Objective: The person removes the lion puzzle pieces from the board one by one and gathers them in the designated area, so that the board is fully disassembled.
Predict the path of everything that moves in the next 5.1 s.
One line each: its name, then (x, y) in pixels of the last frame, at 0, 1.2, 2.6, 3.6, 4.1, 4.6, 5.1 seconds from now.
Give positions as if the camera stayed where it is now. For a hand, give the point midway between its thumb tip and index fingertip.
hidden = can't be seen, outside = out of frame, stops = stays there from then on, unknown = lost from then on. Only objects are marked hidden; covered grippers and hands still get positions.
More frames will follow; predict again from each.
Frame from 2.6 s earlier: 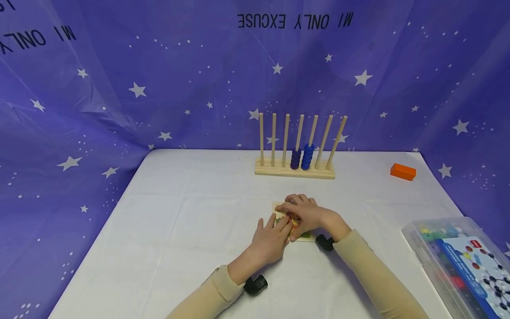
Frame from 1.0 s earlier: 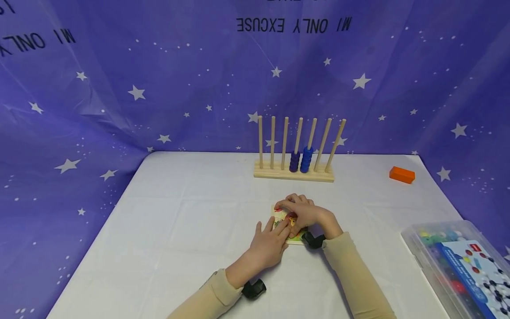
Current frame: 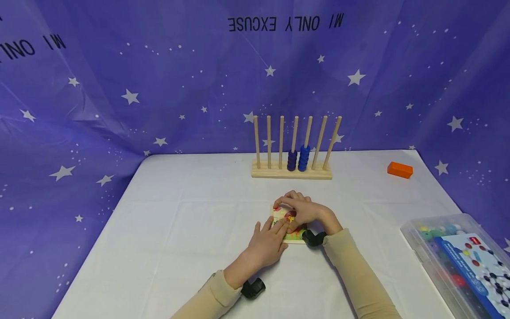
cream puzzle piece with red logo: (278, 212) (278, 211) (291, 209) (324, 208) (323, 208) hidden hidden
right hand: (280, 221) (280, 212) (290, 211) (324, 210) (323, 206) (293, 204) (287, 212)

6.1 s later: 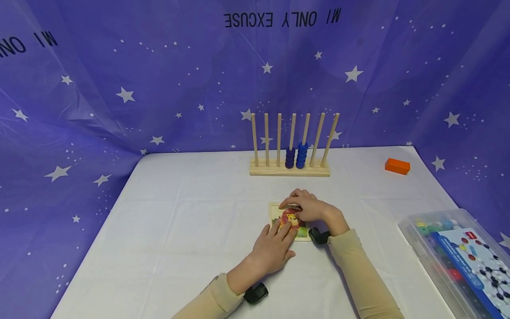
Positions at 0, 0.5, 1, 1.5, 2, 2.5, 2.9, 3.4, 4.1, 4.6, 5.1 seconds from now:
cream puzzle piece with lion mane: (288, 210) (288, 210) (288, 209) (288, 209) (287, 209) (288, 208) (288, 209) (289, 208) (294, 207) (327, 199) (341, 203)
right hand: (286, 213) (286, 213) (286, 213) (285, 212) (285, 211) (285, 211) (286, 211) (287, 210) (293, 209) (324, 201) (339, 205)

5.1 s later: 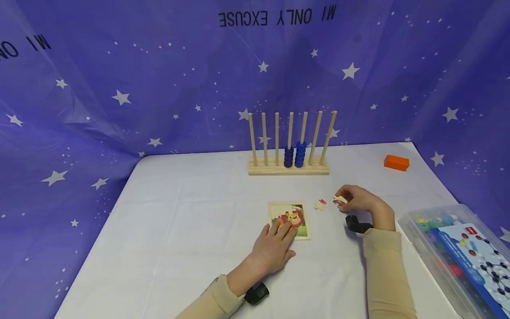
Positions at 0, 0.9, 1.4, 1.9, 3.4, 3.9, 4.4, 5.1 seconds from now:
right hand: (339, 203) (340, 205) (307, 201) (297, 212) stops

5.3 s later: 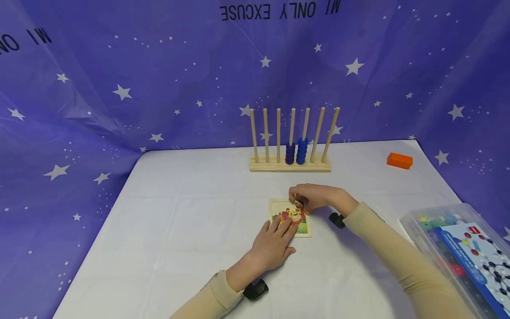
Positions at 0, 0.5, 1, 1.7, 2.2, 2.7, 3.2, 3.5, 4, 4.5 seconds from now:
puzzle piece with dark green corner: (300, 203) (301, 202) (300, 203) (309, 198) (348, 194) (360, 204) stops
right hand: (299, 209) (298, 207) (297, 208) (310, 198) (349, 193) (361, 204) unknown

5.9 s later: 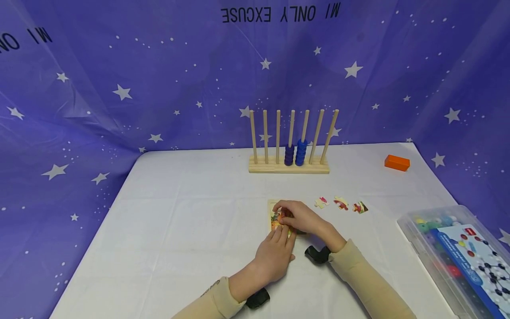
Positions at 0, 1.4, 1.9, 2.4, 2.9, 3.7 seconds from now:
puzzle piece with green foliage: (277, 217) (317, 221) (324, 226) (325, 229) hidden hidden
right hand: (275, 217) (320, 218) (326, 224) (315, 219) (286, 215) (284, 218)

